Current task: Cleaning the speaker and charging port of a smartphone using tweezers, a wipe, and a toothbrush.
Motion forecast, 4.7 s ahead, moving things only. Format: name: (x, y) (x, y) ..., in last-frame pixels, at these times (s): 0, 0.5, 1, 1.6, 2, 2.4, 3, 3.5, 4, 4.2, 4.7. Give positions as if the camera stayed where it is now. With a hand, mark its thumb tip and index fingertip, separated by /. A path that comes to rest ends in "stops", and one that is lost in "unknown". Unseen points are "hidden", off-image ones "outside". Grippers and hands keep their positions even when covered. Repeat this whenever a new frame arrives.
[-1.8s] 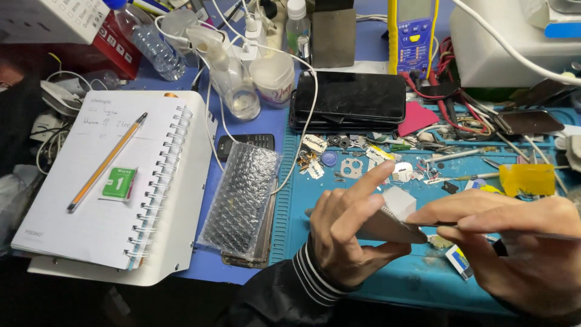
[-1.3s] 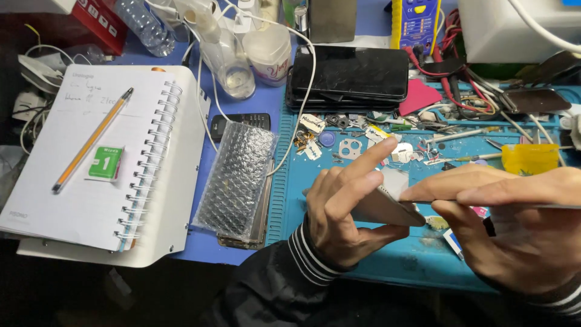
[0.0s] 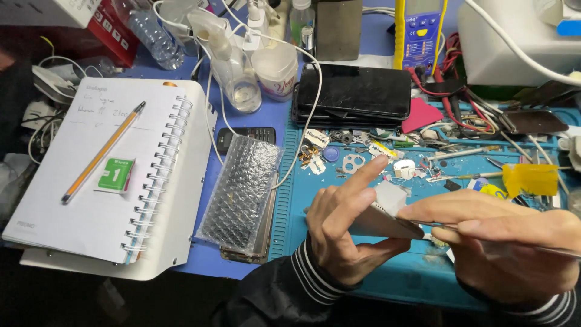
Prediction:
metal tweezers: (495, 238) (498, 229) (492, 224) (482, 225) (479, 231) (481, 214) (491, 230) (505, 223) (516, 218) (522, 211) (446, 181)
small white wipe: (390, 197) (394, 201) (392, 192) (386, 195) (387, 193) (391, 194) (402, 200) (409, 202) (410, 203) (406, 199) (396, 198)
left hand: (416, 212)/(368, 196) (427, 228)/(370, 198) (419, 223)/(364, 196) (417, 222)/(360, 195) (415, 226)/(362, 196) (416, 227)/(364, 199) (418, 225)/(380, 206) (422, 218)/(401, 206) (416, 214)/(403, 202) (412, 205)/(397, 202) (418, 219)/(376, 196)
right hand: (458, 237)/(442, 225) (439, 226)/(439, 219) (458, 221)/(440, 204) (440, 214)/(422, 206) (435, 220)/(417, 208) (435, 216)/(424, 206) (440, 228)/(437, 208) (443, 231)/(441, 230) (442, 228)/(458, 208) (491, 214)/(499, 199) (422, 215)/(411, 195)

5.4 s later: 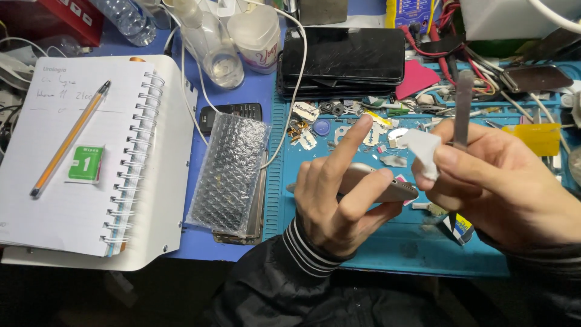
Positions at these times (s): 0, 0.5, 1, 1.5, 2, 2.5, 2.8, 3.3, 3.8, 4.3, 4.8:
metal tweezers: (459, 141) (493, 263) (503, 262) (534, 199) (536, 194) (532, 179) (524, 181) (516, 201) (511, 196) (495, 238) (484, 253)
small white wipe: (423, 151) (409, 214) (463, 199) (437, 149) (436, 149) (415, 155) (412, 166) (388, 171) (388, 168) (395, 175) (382, 181)
left hand: (409, 176)/(383, 172) (412, 182)/(357, 173) (410, 185)/(367, 170) (410, 191)/(366, 170) (412, 208)/(346, 176) (409, 200)/(357, 167) (400, 183)/(355, 172) (401, 185)/(369, 188) (401, 179)/(389, 185) (409, 190)/(388, 185) (404, 194)/(353, 195)
right hand: (445, 159)/(430, 154) (423, 233)/(443, 229) (464, 243)/(476, 221) (455, 176)/(449, 163) (432, 182)/(471, 154) (422, 182)/(431, 152) (417, 184)/(427, 156) (403, 191)/(403, 169) (401, 192)/(404, 170) (398, 202)/(410, 180) (391, 208)/(402, 181)

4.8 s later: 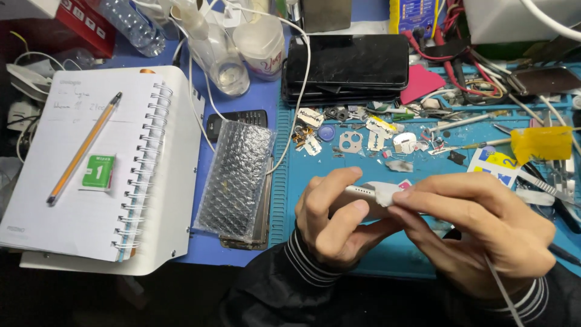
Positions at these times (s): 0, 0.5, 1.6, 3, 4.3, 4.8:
metal tweezers: (490, 268) (482, 266) (502, 203) (476, 203) (505, 194) (487, 174)
left hand: (408, 206)/(355, 209) (405, 200)/(379, 205) (406, 204)/(375, 209) (405, 211)/(366, 213) (411, 209)/(379, 207) (406, 209)/(374, 210)
right hand: (395, 220)/(405, 194) (393, 218)/(402, 197) (503, 201)/(516, 181) (418, 209)/(424, 205) (422, 213)/(449, 190) (427, 189)/(467, 147)

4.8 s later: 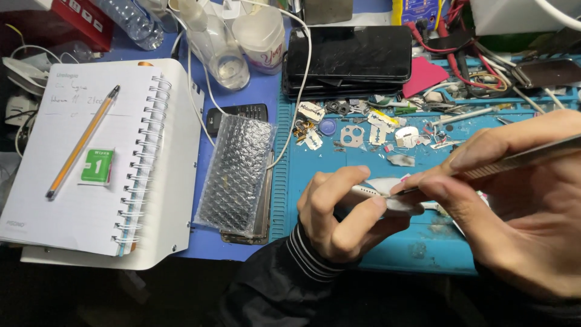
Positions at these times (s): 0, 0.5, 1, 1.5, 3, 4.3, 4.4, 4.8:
metal tweezers: (495, 166) (495, 167) (525, 159) (524, 155) (493, 151) (502, 164) (508, 178) (513, 170)
small white wipe: (387, 191) (389, 191) (391, 187) (391, 186) (393, 186) (390, 176) (388, 176) (396, 174)
left hand: (410, 203)/(377, 204) (411, 199)/(378, 204) (414, 198)/(381, 203) (420, 200)/(370, 205) (417, 208)/(366, 200) (417, 201)/(364, 192) (420, 201)/(364, 192) (423, 200)/(366, 193)
right hand: (432, 182)/(475, 138) (442, 180)/(476, 144) (414, 198)/(439, 177) (418, 196)/(441, 171) (427, 182)/(454, 149) (420, 191)/(437, 175) (422, 197)/(430, 181) (429, 201)/(431, 185)

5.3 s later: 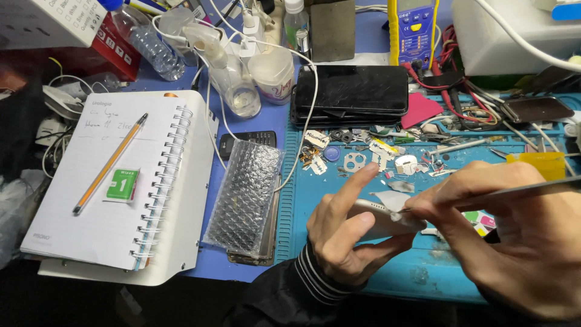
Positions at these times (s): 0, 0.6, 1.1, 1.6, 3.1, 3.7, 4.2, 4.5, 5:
small white wipe: (393, 203) (390, 204) (387, 205) (386, 202) (390, 198) (389, 199) (381, 201) (382, 200) (389, 200)
left hand: (417, 227)/(369, 217) (415, 227)/(369, 216) (417, 226)/(373, 216) (417, 223)/(359, 216) (418, 219)/(356, 208) (415, 222)/(356, 209) (416, 226)/(366, 210) (413, 223)/(365, 207) (413, 219)/(373, 212)
right hand: (424, 225)/(421, 214) (420, 216)/(428, 201) (418, 212)/(434, 193) (414, 215)/(443, 185) (418, 211)/(454, 182) (416, 214)/(452, 182) (415, 220)/(444, 191) (414, 219)/(449, 183) (416, 219)/(436, 195)

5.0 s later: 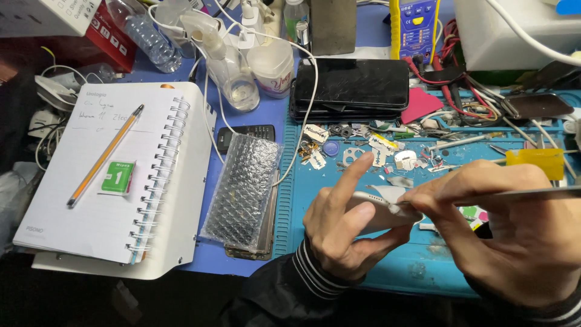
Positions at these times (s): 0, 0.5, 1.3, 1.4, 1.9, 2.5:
metal tweezers: (495, 197) (494, 195) (495, 198) (496, 189) (494, 196) (444, 169)
small white wipe: (391, 195) (393, 195) (389, 195) (395, 194) (389, 196) (401, 203)
right hand: (419, 215)/(441, 190) (428, 212)/(427, 202) (423, 216)/(423, 201) (420, 213)/(421, 205) (418, 213)/(455, 179) (435, 190)/(405, 175)

